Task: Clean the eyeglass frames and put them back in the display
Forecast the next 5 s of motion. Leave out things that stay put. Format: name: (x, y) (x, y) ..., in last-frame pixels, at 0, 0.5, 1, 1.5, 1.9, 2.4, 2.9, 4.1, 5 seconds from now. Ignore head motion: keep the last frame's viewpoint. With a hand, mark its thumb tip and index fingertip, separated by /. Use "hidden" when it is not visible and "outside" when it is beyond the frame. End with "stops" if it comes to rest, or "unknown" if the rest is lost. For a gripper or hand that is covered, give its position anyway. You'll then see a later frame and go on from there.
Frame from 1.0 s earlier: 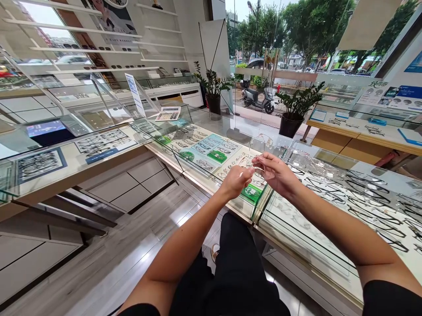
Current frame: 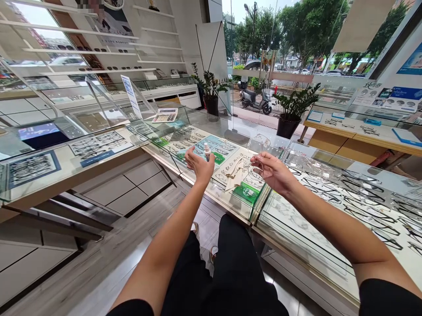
beige cleaning cloth: (235, 174) (234, 176) (236, 169) (243, 175) (248, 176) (256, 175) (252, 187) (256, 178) (254, 177)
left hand: (211, 155)/(195, 148) (243, 161)/(239, 160) (242, 146)/(238, 154) (251, 154)/(247, 159) (256, 156)/(249, 160) (259, 168)/(256, 167) (261, 164)/(255, 173) (260, 171)/(260, 161) (264, 168)/(258, 162)

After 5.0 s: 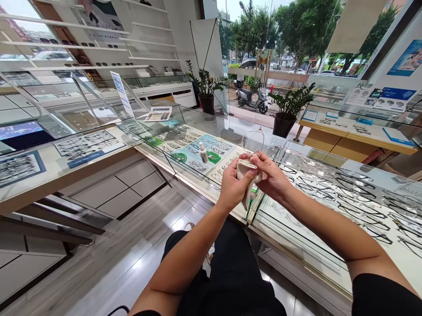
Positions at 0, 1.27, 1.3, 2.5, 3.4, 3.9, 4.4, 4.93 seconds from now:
beige cleaning cloth: (247, 176) (234, 175) (233, 175) (236, 172) (197, 167) (170, 150) (173, 152) (172, 153)
clear-framed eyeglasses: (253, 154) (245, 151) (244, 152) (231, 152) (221, 157) (214, 131) (215, 135) (217, 134)
left hand: (259, 167)/(253, 162) (229, 152)/(234, 167) (227, 151)/(233, 165) (228, 148)/(234, 152) (226, 171)/(210, 139) (207, 147)/(179, 125) (209, 149)/(183, 132) (210, 153)/(187, 131)
right hand: (252, 157)/(254, 160) (251, 158)/(251, 162) (250, 159)/(250, 163) (241, 171)/(241, 175) (228, 158)/(234, 169) (246, 151)/(252, 122) (238, 152)/(245, 133) (242, 149)/(248, 132)

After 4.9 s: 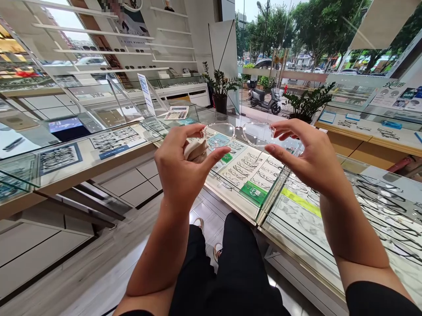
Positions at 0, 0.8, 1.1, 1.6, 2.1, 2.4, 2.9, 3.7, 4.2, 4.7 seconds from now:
beige cleaning cloth: (195, 150) (195, 150) (196, 147) (196, 148) (200, 154) (202, 154) (207, 161) (217, 172) (239, 207) (245, 187)
clear-framed eyeglasses: (238, 133) (238, 132) (239, 129) (234, 125) (235, 128) (236, 132) (236, 132) (242, 132) (251, 139) (282, 129)
left hand: (230, 151)/(209, 129) (229, 152)/(207, 127) (230, 150)/(208, 123) (227, 140)/(198, 112) (228, 149)/(194, 121) (232, 148)/(201, 122) unknown
right hand: (264, 149)/(268, 132) (265, 150)/(268, 132) (263, 149)/(269, 126) (262, 145)/(267, 116) (276, 126)/(266, 122) (276, 123)/(267, 124) (271, 125)/(268, 131) (283, 121)/(276, 141) (256, 160)/(254, 154) (282, 138)/(286, 139)

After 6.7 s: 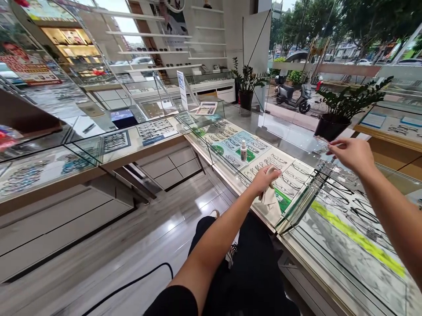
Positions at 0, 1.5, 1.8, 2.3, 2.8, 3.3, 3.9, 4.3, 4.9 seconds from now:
small white spray bottle: (243, 151) (243, 151) (243, 151) (243, 151) (243, 151) (243, 151) (244, 151) (260, 175) (282, 182)
beige cleaning cloth: (268, 190) (263, 180) (263, 178) (256, 171) (276, 185) (278, 163) (282, 176) stops
pink-framed eyeglasses: hidden (281, 178) (286, 182) (300, 185) (311, 162) (361, 141) (321, 164) (294, 180) (291, 180)
left hand: (284, 172)/(278, 175) (280, 180)/(273, 178) (277, 173)/(272, 173) (268, 165)/(263, 165) (289, 184)/(288, 181) (275, 146)/(270, 130) (253, 151)/(248, 152) (252, 152)/(257, 182) (281, 162)/(271, 188)

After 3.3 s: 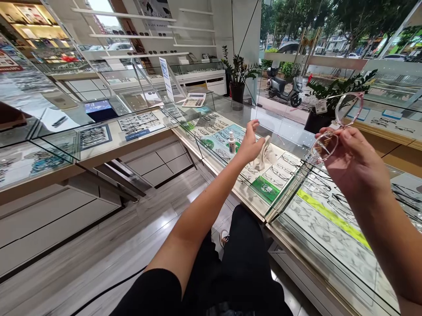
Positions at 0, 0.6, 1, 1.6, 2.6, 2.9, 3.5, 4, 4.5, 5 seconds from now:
small white spray bottle: (231, 143) (230, 142) (241, 164) (261, 170) (268, 177) (238, 142) (235, 144) stops
beige cleaning cloth: (262, 153) (265, 165) (265, 165) (265, 165) (265, 165) (265, 165) (265, 165) (268, 161) (270, 166) (287, 186)
pink-framed eyeglasses: (338, 127) (301, 151) (276, 169) (274, 169) (279, 166) (284, 164) (289, 156) (291, 156) (290, 157) (284, 164)
left hand: (262, 137)/(256, 121) (240, 143)/(235, 144) (234, 142)/(242, 172) (264, 151)/(256, 178) (272, 167)/(257, 184) (241, 144)/(241, 143) (235, 142)/(225, 133) (265, 160)/(266, 162) (261, 134)/(256, 142) (273, 143)/(265, 152)
right hand: (337, 133)/(342, 135) (304, 152)/(307, 154) (277, 167)/(279, 169) (276, 169)/(276, 171) (280, 163)/(281, 165) (282, 161)/(283, 164) (288, 156)/(290, 158) (292, 153)/(293, 157) (291, 155)/(292, 157) (286, 163)/(286, 165)

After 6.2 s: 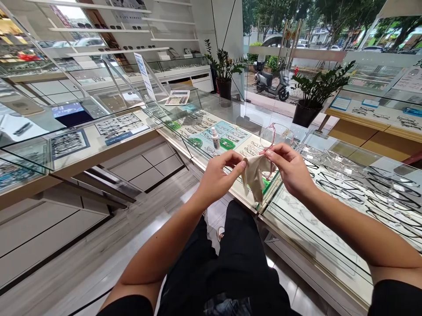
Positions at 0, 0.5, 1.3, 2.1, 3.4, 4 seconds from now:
beige cleaning cloth: (255, 174) (256, 173) (259, 175) (263, 186) (264, 180) (262, 190)
pink-framed eyeglasses: (268, 149) (268, 149) (266, 153) (264, 153) (260, 153) (260, 156)
left hand: (247, 163)/(244, 165) (248, 165)/(246, 162) (250, 176)/(251, 176) (269, 171)/(261, 173) (275, 176)/(267, 172) (260, 167)/(257, 180)

